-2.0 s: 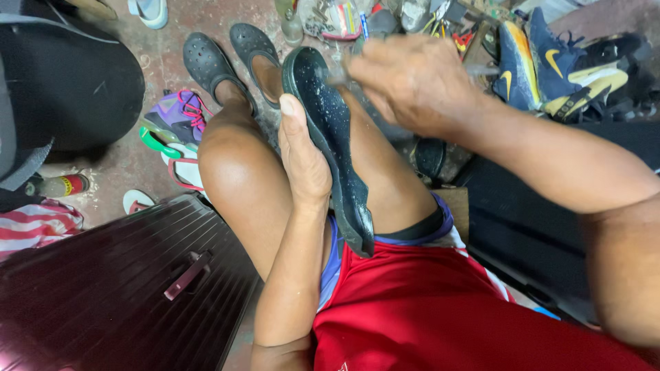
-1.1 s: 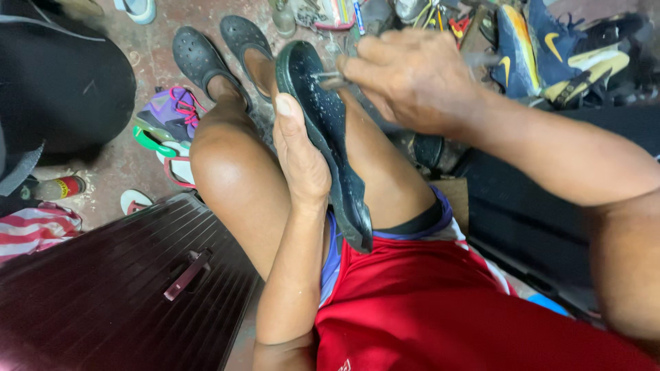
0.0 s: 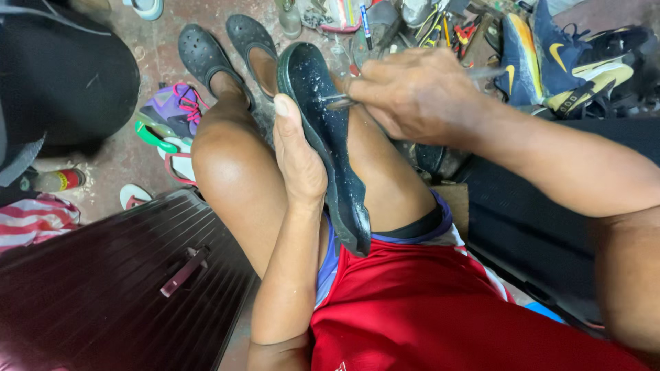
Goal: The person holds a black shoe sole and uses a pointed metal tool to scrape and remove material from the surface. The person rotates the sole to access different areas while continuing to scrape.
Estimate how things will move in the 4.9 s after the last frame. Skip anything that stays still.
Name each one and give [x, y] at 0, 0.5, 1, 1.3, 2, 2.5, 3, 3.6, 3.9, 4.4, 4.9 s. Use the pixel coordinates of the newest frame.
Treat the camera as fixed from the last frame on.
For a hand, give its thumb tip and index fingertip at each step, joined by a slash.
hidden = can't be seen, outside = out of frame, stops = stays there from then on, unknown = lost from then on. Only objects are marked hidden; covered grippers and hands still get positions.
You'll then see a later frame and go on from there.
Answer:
black shoe sole: [329, 141] [327, 137] [327, 138] [328, 138] [328, 138] [327, 137] [331, 139] [328, 132] stops
metal scissors-like scraping tool: [342, 99] [336, 79] [337, 68] [340, 91] [333, 71] [333, 79] [335, 58] [345, 93] [349, 78] [352, 92] [353, 112]
left hand: [273, 101]/[319, 79] [273, 100]/[317, 79] [271, 100]/[322, 89] [272, 104]/[315, 80] [275, 99]/[320, 79] [275, 100]/[319, 83] [277, 100]/[314, 76] [269, 90]/[317, 70] [265, 68]/[317, 48] [270, 74]/[312, 45] [278, 109]/[294, 42]
right hand: [355, 97]/[352, 86] [352, 86]/[357, 75] [358, 76]/[354, 66] [353, 90]/[356, 75] [353, 77]/[356, 62] [350, 82]/[346, 66] [362, 69]/[352, 48] [366, 98]/[369, 91] [359, 81]/[360, 68] [366, 94]/[376, 89] [374, 114]/[360, 97]

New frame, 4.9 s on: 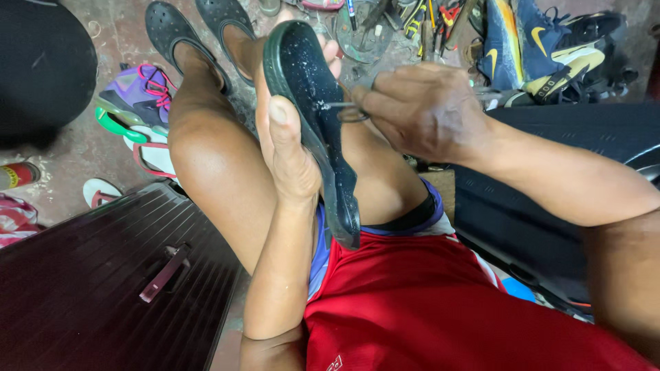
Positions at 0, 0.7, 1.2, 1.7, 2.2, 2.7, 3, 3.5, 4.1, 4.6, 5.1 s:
black shoe sole: [322, 130] [323, 134] [317, 122] [310, 118] [314, 111] [325, 113] [324, 115] [323, 117] [332, 115] [327, 112] [329, 107]
metal scissors-like scraping tool: [349, 109] [347, 117] [347, 94] [376, 84] [374, 55] [348, 90] [347, 82] [353, 92] [356, 83] [356, 97] [356, 67]
left hand: [275, 112]/[286, 31] [275, 118]/[284, 27] [262, 99]/[280, 31] [219, 95]/[270, 22] [247, 95]/[309, 56] [271, 83]/[315, 54] [269, 84]/[299, 45] [255, 78]/[326, 62] [267, 84]/[314, 51] [266, 80]/[308, 49] [262, 74]/[311, 45]
right hand: [370, 112]/[357, 95] [365, 126]/[345, 92] [366, 101]/[356, 78] [352, 114]/[379, 89] [346, 92]/[370, 63] [364, 97]/[376, 85] [355, 79]/[370, 69] [364, 88]/[367, 81] [377, 84]/[385, 76] [374, 90]/[382, 84] [376, 74]/[384, 70]

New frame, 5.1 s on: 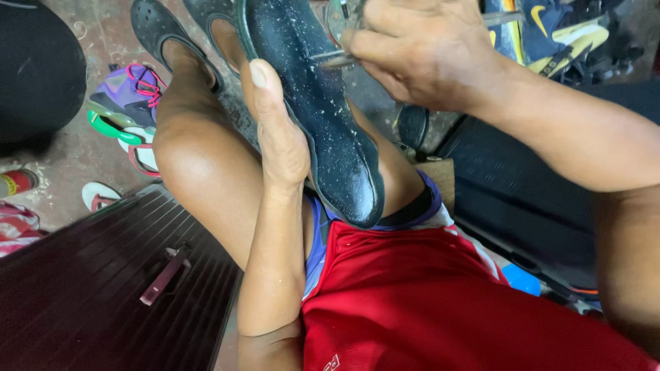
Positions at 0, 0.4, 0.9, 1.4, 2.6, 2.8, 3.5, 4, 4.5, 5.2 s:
black shoe sole: [315, 101] [316, 105] [308, 97] [304, 100] [304, 100] [303, 103] [306, 103] [309, 105] [279, 79] [264, 73]
metal scissors-like scraping tool: [338, 59] [338, 78] [350, 74] [332, 87] [329, 74] [337, 90] [324, 44] [327, 73] [364, 47] [395, 48]
left hand: [241, 72]/[292, 39] [237, 71]/[289, 33] [230, 115]/[258, 38] [233, 116]/[262, 34] [224, 118]/[265, 41] [221, 115]/[264, 39] [224, 57]/[290, 30] [226, 55]/[295, 36] [135, 18]/[231, 1] [201, 93]/[251, 17]
right hand: [359, 64]/[367, 60] [361, 79]/[361, 65] [359, 94]/[370, 64] [342, 103]/[348, 89] [338, 87]/[350, 70] [340, 99]/[346, 84] [371, 39]/[354, 34] [362, 73]/[340, 64] [365, 73]/[368, 46] [375, 56]/[389, 30]

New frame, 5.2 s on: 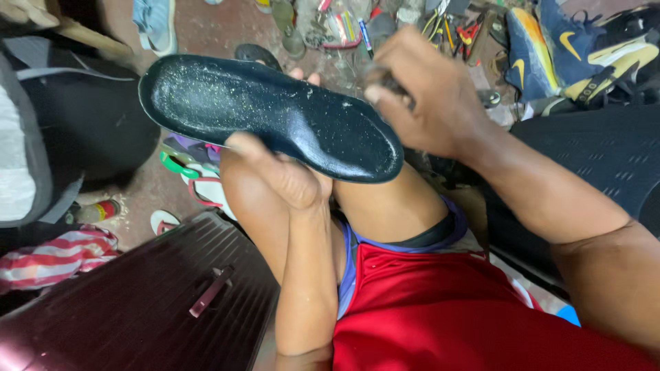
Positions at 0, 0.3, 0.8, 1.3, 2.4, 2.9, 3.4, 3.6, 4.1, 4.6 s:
black shoe sole: [273, 113] [281, 101] [292, 90] [319, 97] [324, 101] [322, 99] [320, 95] [286, 78] [284, 98] [292, 97]
metal scissors-like scraping tool: [387, 82] [337, 91] [334, 90] [349, 102] [340, 94] [343, 90] [348, 95] [369, 80] [354, 98] [363, 89]
left hand: [220, 135]/[262, 67] [234, 121]/[289, 71] [207, 108]/[278, 59] [257, 75]/[331, 61] [264, 75]/[302, 39] [265, 78]/[309, 43] [252, 74]/[311, 50] [215, 91]/[294, 54] [284, 90]/[294, 57] [294, 91]/[307, 72]
right hand: [370, 91]/[379, 68] [350, 96]/[348, 81] [356, 90]/[347, 79] [370, 100]/[365, 92] [361, 87]/[363, 83] [366, 87]/[354, 82] [369, 92]/[363, 85] [369, 93]/[381, 78] [363, 110]/[360, 89] [364, 97]/[369, 83]

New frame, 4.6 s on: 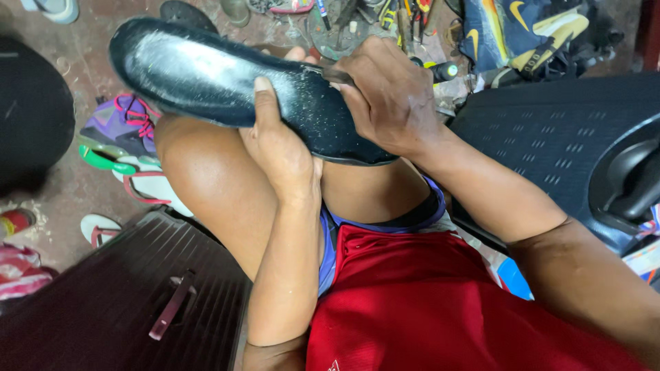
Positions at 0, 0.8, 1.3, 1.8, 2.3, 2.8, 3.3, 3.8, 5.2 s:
black shoe sole: [258, 85] [257, 89] [250, 83] [264, 99] [296, 119] [308, 120] [266, 95] [213, 90] [261, 105]
metal scissors-like scraping tool: [338, 76] [338, 77] [328, 77] [323, 73] [324, 96] [326, 106] [351, 96] [333, 87] [296, 85]
left hand: [260, 78]/[274, 55] [269, 82]/[277, 56] [264, 79]/[282, 51] [176, 104]/[276, 77] [200, 94]/[268, 62] [208, 85]/[262, 56] [214, 78]/[256, 56] [236, 81]/[223, 47] [154, 103]/[243, 68]
right hand: [340, 85]/[345, 69] [337, 82]/[343, 67] [338, 87]/[341, 76] [343, 79]/[342, 69] [356, 94]/[339, 88] [363, 115]/[345, 108] [352, 105]/[359, 95] [331, 99]/[339, 86] [326, 88]/[320, 82]

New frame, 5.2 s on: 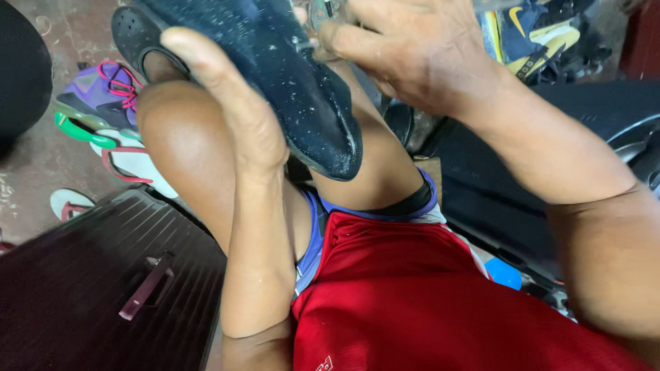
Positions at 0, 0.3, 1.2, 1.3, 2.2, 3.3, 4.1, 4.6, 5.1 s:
black shoe sole: [278, 62] [295, 80] [317, 85] [329, 93] [322, 87] [325, 91] [317, 83] [273, 47] [252, 45]
metal scissors-like scraping tool: [318, 45] [330, 80] [353, 94] [356, 92] [340, 69] [349, 76] [356, 74] [348, 73] [356, 81]
left hand: [163, 40]/[263, 19] [220, 48]/[296, 24] [271, 44]/[295, 18] [298, 61]/[311, 34] [277, 29]/[330, 34] [285, 51]/[323, 42] [269, 55]/[311, 41] [298, 77]/[308, 41] [292, 72]/[302, 45]
right hand: [347, 53]/[344, 44] [347, 66]/[334, 61] [387, 93]/[371, 85] [380, 91]/[368, 82] [373, 82]/[364, 71] [378, 88]/[375, 81] [379, 84]/[381, 75] [371, 76]/[373, 70] [364, 86]/[375, 79]

